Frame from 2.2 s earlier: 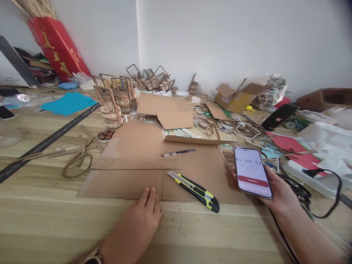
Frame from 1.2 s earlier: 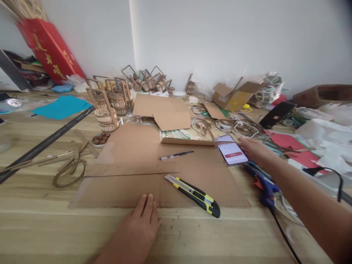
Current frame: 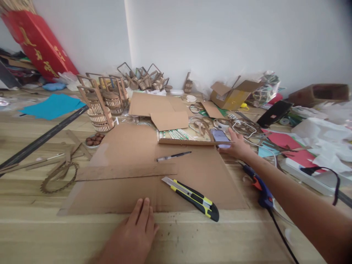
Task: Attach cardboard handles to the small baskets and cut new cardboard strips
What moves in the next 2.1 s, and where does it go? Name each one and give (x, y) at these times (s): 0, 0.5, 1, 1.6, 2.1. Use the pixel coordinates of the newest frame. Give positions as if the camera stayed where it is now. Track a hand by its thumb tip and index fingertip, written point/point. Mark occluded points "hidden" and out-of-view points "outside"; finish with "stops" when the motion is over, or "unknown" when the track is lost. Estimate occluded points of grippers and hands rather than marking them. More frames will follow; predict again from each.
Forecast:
yellow and black utility knife: (193, 197) (193, 197) (213, 178) (219, 186) (203, 202)
left hand: (153, 223)/(152, 210) (140, 223)/(151, 210) (131, 223)/(144, 211) (137, 222)/(143, 210) (158, 180)/(161, 171)
right hand: (217, 148)/(227, 130) (214, 180)/(212, 173) (210, 187)/(217, 179) (213, 187)/(212, 184) (195, 205)/(194, 205)

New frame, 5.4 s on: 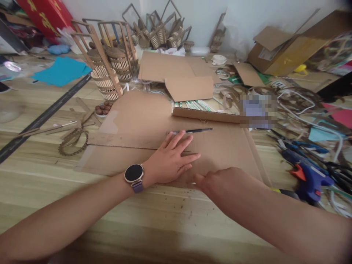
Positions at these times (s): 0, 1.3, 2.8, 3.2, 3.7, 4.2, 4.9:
yellow and black utility knife: (208, 186) (221, 189) (222, 188) (227, 191) (236, 192) (243, 194) (253, 196)
left hand: (191, 165)/(198, 155) (191, 166)/(198, 156) (203, 166)/(209, 156) stops
right hand: (221, 189)/(203, 188) (235, 189)/(213, 187) (234, 190)/(217, 188) (246, 191)/(223, 191) (253, 193)/(230, 191) (258, 193)/(236, 193) (271, 192)/(242, 189)

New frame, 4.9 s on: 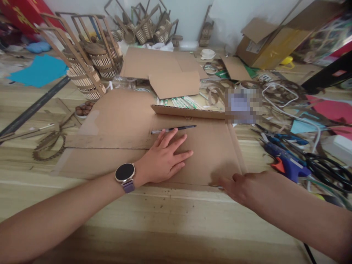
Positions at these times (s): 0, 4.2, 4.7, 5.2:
yellow and black utility knife: (233, 191) hidden hidden (203, 184)

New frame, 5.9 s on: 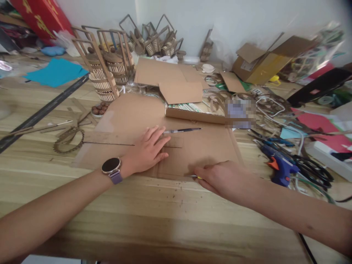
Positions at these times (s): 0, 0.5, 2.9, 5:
yellow and black utility knife: (207, 180) (203, 179) (268, 182) hidden
left hand: (169, 155)/(169, 139) (169, 155)/(169, 141) (167, 154)/(175, 146) (167, 158)/(175, 152)
right hand: (199, 178)/(198, 177) (206, 177)/(197, 178) (248, 181)/(249, 178) unknown

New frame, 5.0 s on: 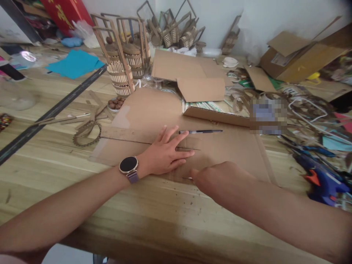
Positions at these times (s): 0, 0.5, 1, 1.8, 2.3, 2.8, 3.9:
yellow and black utility knife: hidden (213, 184) (241, 188) (204, 182) (223, 188) (240, 190) (273, 188)
left hand: (184, 160)/(193, 154) (184, 160)/(193, 155) (184, 160)/(192, 155) (185, 160)/(192, 154) (185, 160)/(192, 155) (195, 167)/(200, 158) (188, 170)/(195, 159)

